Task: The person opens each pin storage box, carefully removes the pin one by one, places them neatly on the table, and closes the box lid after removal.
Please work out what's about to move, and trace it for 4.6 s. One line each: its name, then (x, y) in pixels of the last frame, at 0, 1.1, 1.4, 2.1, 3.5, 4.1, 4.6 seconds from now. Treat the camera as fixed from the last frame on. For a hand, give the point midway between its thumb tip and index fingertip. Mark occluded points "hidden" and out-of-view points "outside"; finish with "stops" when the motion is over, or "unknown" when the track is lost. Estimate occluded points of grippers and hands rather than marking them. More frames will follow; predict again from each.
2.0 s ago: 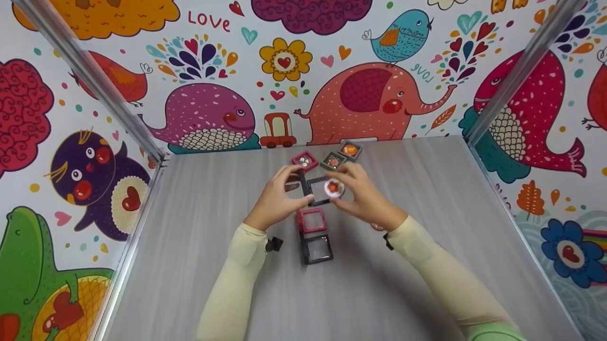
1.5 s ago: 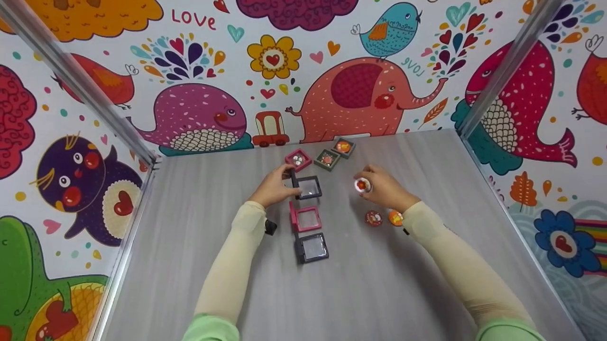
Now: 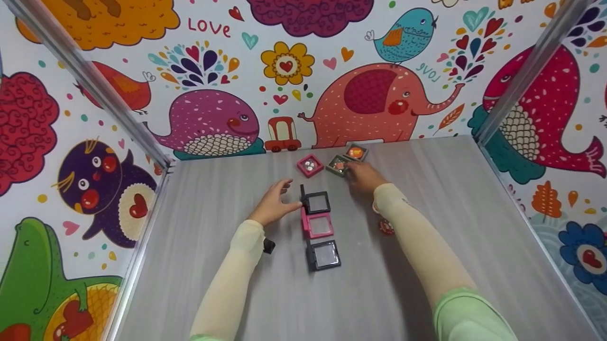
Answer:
green pin box: (340, 166) (348, 171) (347, 171) (329, 193) (341, 212) (346, 219) (347, 223)
dark green pin with orange figure: (340, 166) (347, 169) (347, 166) (328, 193) (339, 214) (344, 221) (344, 225)
left hand: (297, 195) (287, 197) (287, 196) (320, 195) (351, 218) (356, 225) (357, 228)
right hand: (347, 179) (348, 178) (348, 174) (329, 200) (347, 208) (352, 216) (352, 221)

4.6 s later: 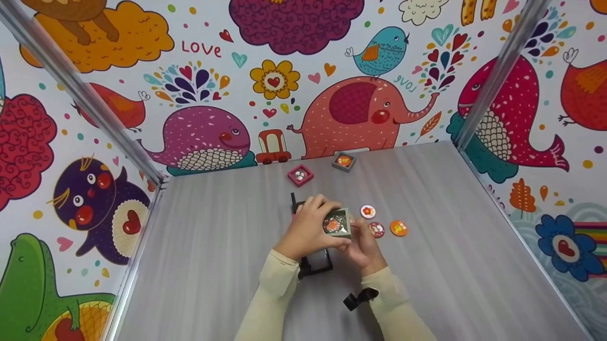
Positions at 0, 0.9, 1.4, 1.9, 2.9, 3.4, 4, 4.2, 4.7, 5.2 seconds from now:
green pin box: (337, 223) (330, 217) (331, 219) (327, 220) (327, 291) stops
dark green pin with orange figure: (334, 224) (327, 222) (333, 222) (330, 223) (384, 197) (388, 204) stops
left hand: (347, 229) (337, 215) (320, 210) (316, 213) (317, 290) (313, 292) (308, 294) (296, 297) (277, 297) (280, 293)
right hand: (342, 222) (339, 216) (343, 213) (335, 217) (382, 200) (384, 210) (368, 188) (354, 174) (341, 164) (344, 167)

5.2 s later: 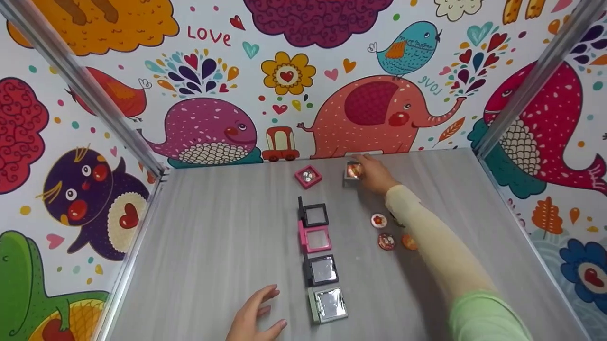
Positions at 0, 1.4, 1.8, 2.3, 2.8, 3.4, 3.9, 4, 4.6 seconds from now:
gray pin box: (354, 171) (336, 275) (338, 276) (341, 283) (344, 284) (348, 293) (349, 299) stops
orange pin with yellow figure: (355, 170) (336, 273) (337, 274) (341, 281) (343, 283) (345, 291) (345, 299) stops
left hand: (282, 307) (342, 272) (345, 276) (349, 283) (356, 285) (360, 294) (365, 300) stops
right hand: (356, 172) (345, 265) (346, 265) (348, 273) (349, 275) (351, 287) (351, 293) (350, 292) unknown

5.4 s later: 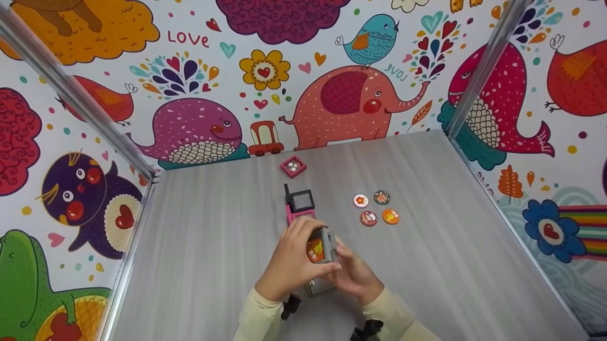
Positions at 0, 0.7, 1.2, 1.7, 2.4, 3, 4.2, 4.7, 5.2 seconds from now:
gray pin box: (322, 246) (321, 240) (319, 235) (323, 197) (331, 191) stops
orange pin with yellow figure: (316, 249) (324, 239) (325, 237) (361, 193) (366, 178) (354, 183) stops
pink pin box: (293, 167) (293, 167) (293, 167) (293, 167) (293, 167) (293, 167) (296, 159) (307, 179) (325, 233)
dark pin with white figures: (293, 167) (293, 167) (293, 167) (293, 167) (293, 167) (293, 167) hidden hidden (326, 236)
left hand: (335, 250) (315, 237) (319, 229) (322, 196) (324, 194) (324, 194) (299, 167) (316, 185) (338, 237)
right hand: (327, 244) (333, 231) (324, 241) (356, 197) (360, 184) (350, 189) (342, 186) (328, 184) (328, 234)

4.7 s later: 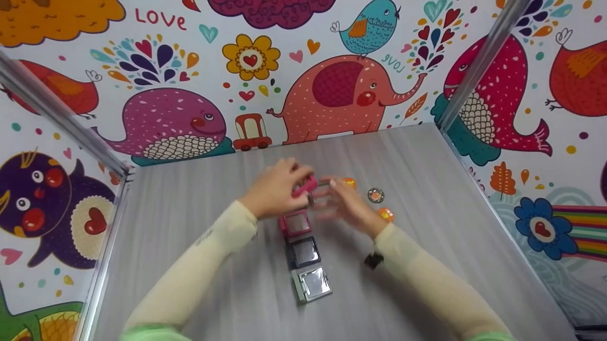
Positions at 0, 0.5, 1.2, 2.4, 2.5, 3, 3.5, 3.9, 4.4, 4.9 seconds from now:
green pin box: (312, 283) (312, 283) (312, 283) (312, 283) (312, 283) (312, 283) (312, 283) (312, 283) (316, 284) (341, 258)
pink pin box: (304, 186) (327, 247) (335, 249) (326, 221) (325, 220) (329, 218) (330, 222) stops
dark pin with white figures: hidden (325, 247) (333, 250) (334, 221) (334, 221) (364, 172) (369, 178) (368, 179) (369, 181) (371, 184)
left hand: (311, 188) (338, 246) (347, 251) (321, 216) (322, 215) (326, 216) (326, 220) (321, 220) (307, 301) (331, 272)
right hand: (324, 185) (327, 243) (335, 247) (325, 227) (326, 228) (355, 180) (365, 183) (364, 185) (369, 181) (373, 187)

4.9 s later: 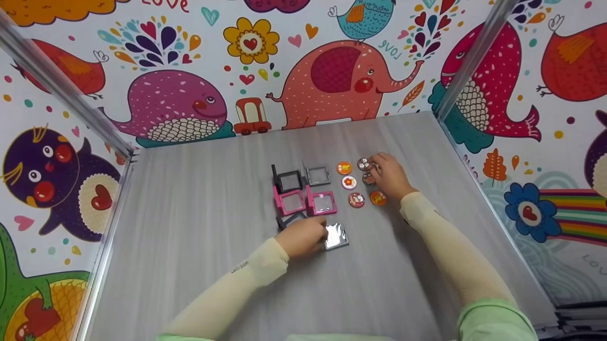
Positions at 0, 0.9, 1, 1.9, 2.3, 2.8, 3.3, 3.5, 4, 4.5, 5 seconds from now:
green pin box: (334, 236) (329, 226) (329, 227) (325, 226) (328, 223) (329, 223) (329, 228) (329, 228) (327, 227) (325, 226) (324, 231)
black pin box: (292, 221) (297, 232) (297, 233) (292, 235) (291, 233) stops
left hand: (323, 248) (293, 234) (291, 234) (289, 236) (305, 238) (312, 245) stops
right hand: (367, 171) (335, 244) (335, 245) (318, 241) (315, 241) (313, 239) (322, 231) (320, 229) (321, 233) (322, 230) (335, 233)

